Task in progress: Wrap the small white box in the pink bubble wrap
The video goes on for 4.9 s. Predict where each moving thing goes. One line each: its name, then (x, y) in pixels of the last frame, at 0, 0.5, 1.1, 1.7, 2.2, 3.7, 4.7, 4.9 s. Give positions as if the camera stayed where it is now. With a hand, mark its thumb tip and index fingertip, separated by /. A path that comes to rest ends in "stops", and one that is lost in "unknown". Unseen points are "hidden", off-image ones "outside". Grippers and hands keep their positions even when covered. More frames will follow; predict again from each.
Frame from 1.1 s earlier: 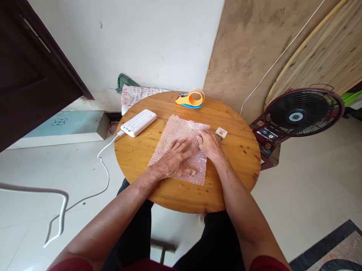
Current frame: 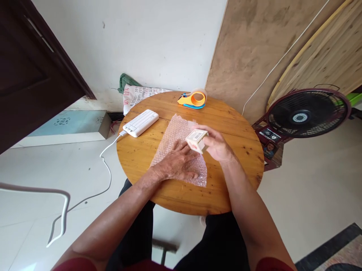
small white box: (197, 141) (191, 143) (192, 141) (189, 143) (187, 146) (186, 147) (188, 148) (189, 146)
left hand: (196, 178)/(200, 154) (196, 177)/(201, 153) (183, 157)/(185, 139) (174, 150)/(179, 132) (173, 148)/(179, 133) (174, 148)/(179, 134) (175, 158)/(181, 149) (170, 180)/(177, 168)
right hand: (202, 139)/(194, 128) (192, 140)/(188, 136) (191, 143)/(190, 132) (191, 149)/(192, 142) (191, 153)/(190, 145) (190, 153)/(189, 147) (194, 153)/(187, 142) (200, 151)/(190, 141)

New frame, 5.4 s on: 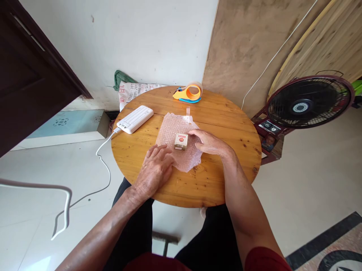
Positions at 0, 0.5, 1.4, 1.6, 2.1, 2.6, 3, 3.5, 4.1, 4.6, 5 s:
pink bubble wrap sheet: (179, 142) (183, 137) (183, 135) (183, 135) (183, 134) (183, 135) (183, 136) (183, 136) (182, 136) (180, 135) (178, 135)
left hand: (168, 163)/(173, 163) (173, 138)/(176, 138) (179, 137)/(174, 140) (179, 137)/(174, 139) (180, 135)/(175, 138) (179, 136)/(175, 138) (180, 136)/(176, 138) (181, 136)/(176, 137) (181, 137)/(179, 132) (177, 135)/(173, 133) (165, 138)/(167, 137)

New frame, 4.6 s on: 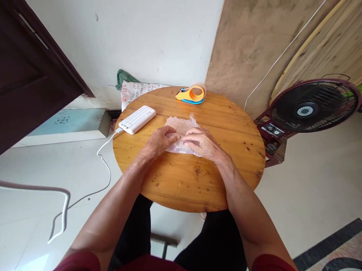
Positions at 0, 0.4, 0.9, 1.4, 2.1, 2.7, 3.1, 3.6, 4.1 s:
pink bubble wrap sheet: (183, 137) (181, 136) (180, 136) (180, 136) (185, 135) (188, 135) (190, 137) stops
left hand: (180, 137)/(176, 134) (168, 140)/(170, 138) (167, 142)/(157, 138) (167, 143)/(160, 146) (182, 137)/(179, 138) (182, 143)/(189, 146) (185, 145)/(190, 146) stops
right hand: (185, 142)/(182, 142) (187, 141)/(180, 142) (187, 142)/(179, 141) (188, 142)/(178, 142) (188, 141)/(181, 134) (194, 143)/(184, 129) (198, 140)/(187, 130) (201, 135)/(195, 132) (198, 141)/(194, 130)

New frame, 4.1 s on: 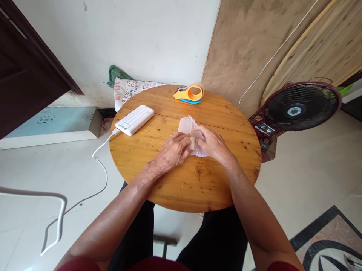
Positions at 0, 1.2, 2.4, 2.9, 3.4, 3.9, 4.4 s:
right hand: (199, 141)/(194, 131) (191, 135)/(197, 125) (197, 144)/(188, 126) (201, 140)/(195, 125) (197, 138)/(189, 125) (203, 129)/(202, 123) (191, 124)/(194, 125)

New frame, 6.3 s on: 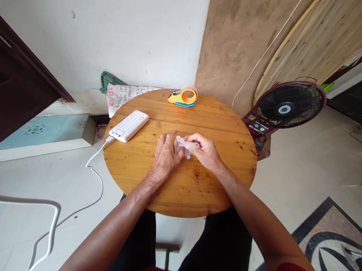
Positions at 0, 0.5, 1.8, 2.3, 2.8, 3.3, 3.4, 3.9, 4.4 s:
pink bubble wrap sheet: (185, 147) (185, 154) (184, 156) (186, 149) (185, 146) (187, 148) (188, 147) (186, 150) (184, 151)
left hand: (180, 149)/(177, 134) (182, 151)/(179, 149) (178, 160)/(183, 138) (186, 156)/(185, 138) (191, 147)/(185, 146) (189, 143)/(187, 148) (192, 147)/(194, 144) (188, 147)/(192, 141) (188, 147)/(191, 139)
right hand: (186, 145)/(188, 146) (187, 152)/(185, 153) (188, 155)/(183, 155) (188, 149)/(189, 146) (189, 145)/(187, 140) (189, 149)/(186, 141) (190, 148)/(186, 141) (190, 146)/(187, 138) (189, 147)/(189, 139)

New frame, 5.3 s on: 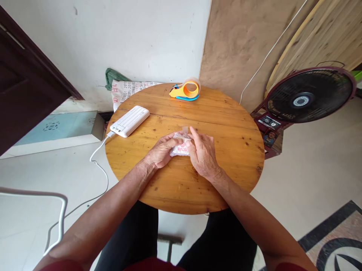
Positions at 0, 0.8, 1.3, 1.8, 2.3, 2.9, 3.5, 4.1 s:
left hand: (184, 142)/(186, 135) (183, 143)/(188, 134) (185, 144)/(188, 135) (182, 140)/(184, 135) (180, 134)/(185, 133) (178, 132)/(183, 132) (183, 139)/(182, 132) (185, 140)/(183, 130)
right hand: (189, 142)/(188, 127) (195, 135)/(193, 126) (188, 132)/(184, 135) (186, 133)/(180, 138) (186, 140)/(177, 141) (182, 150)/(178, 140) (186, 151)/(183, 143) (194, 145)/(193, 137)

